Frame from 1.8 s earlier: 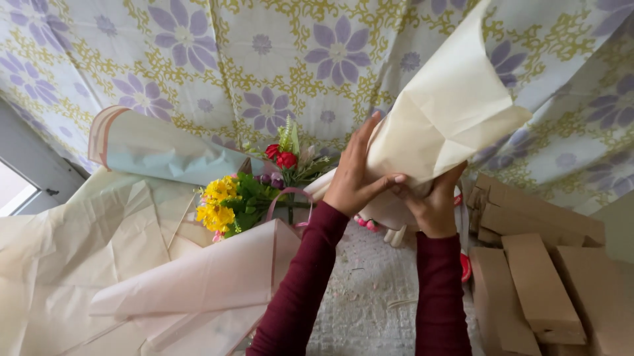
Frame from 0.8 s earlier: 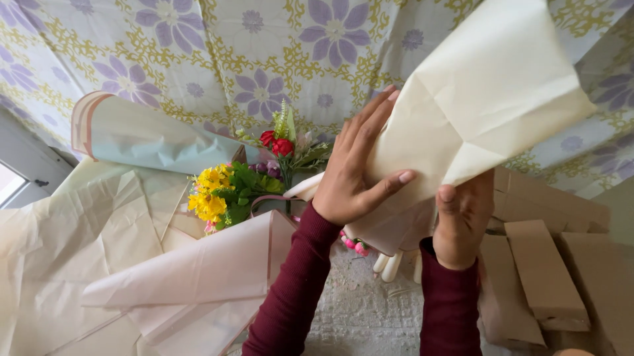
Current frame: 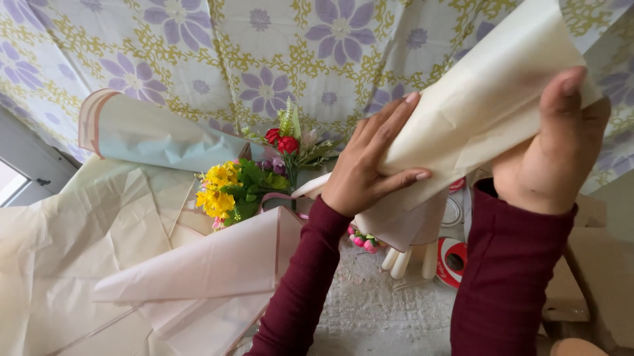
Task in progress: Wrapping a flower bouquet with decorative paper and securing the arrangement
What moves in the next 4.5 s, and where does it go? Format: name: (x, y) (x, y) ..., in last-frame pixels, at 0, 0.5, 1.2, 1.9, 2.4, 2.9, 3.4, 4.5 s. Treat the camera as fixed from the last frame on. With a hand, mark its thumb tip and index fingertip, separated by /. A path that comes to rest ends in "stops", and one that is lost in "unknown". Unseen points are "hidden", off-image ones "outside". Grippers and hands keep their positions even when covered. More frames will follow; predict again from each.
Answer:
cream paper bouquet wrap: (461, 119) (457, 115) (452, 112) (444, 122) (447, 116) (445, 121) (433, 136) (435, 182)
left hand: (427, 174)/(412, 103) (420, 165)/(403, 100) (409, 155)/(403, 102) (407, 158)/(401, 108) (410, 159)/(400, 104) (416, 164)/(399, 105) (409, 156)/(425, 123) (404, 182)/(430, 155)
right hand: (570, 80)/(545, 67) (455, 145)/(485, 162) (452, 152)/(490, 117) (550, 35)/(579, 5) (429, 149)/(444, 109) (423, 157)/(441, 134) (421, 143)/(437, 90) (464, 204)/(456, 177)

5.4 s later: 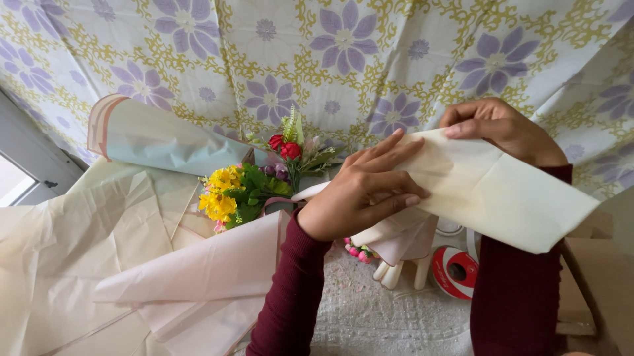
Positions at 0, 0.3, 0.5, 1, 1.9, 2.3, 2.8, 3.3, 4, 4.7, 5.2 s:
cream paper bouquet wrap: (456, 183) (449, 185) (442, 185) (443, 184) (441, 195) (443, 198) (445, 192) (420, 189) (411, 194) (424, 194) (411, 193)
left hand: (412, 203)/(422, 199) (405, 187)/(426, 184) (408, 195)/(425, 158) (409, 200)/(430, 163) (409, 210)/(417, 162) (412, 206)/(415, 161) (409, 204)/(413, 159) (408, 206)/(411, 156) (411, 206)/(416, 157) (411, 202)/(416, 153) (415, 203)/(419, 154)
right hand: (446, 133)/(441, 143) (437, 135)/(435, 142) (433, 135)/(428, 137) (439, 220)/(430, 209) (550, 203)/(541, 193) (601, 243)/(515, 168) (485, 218)/(486, 191) (436, 205)/(440, 167) (415, 214)/(423, 166) (479, 200)/(493, 144) (456, 188)/(441, 144)

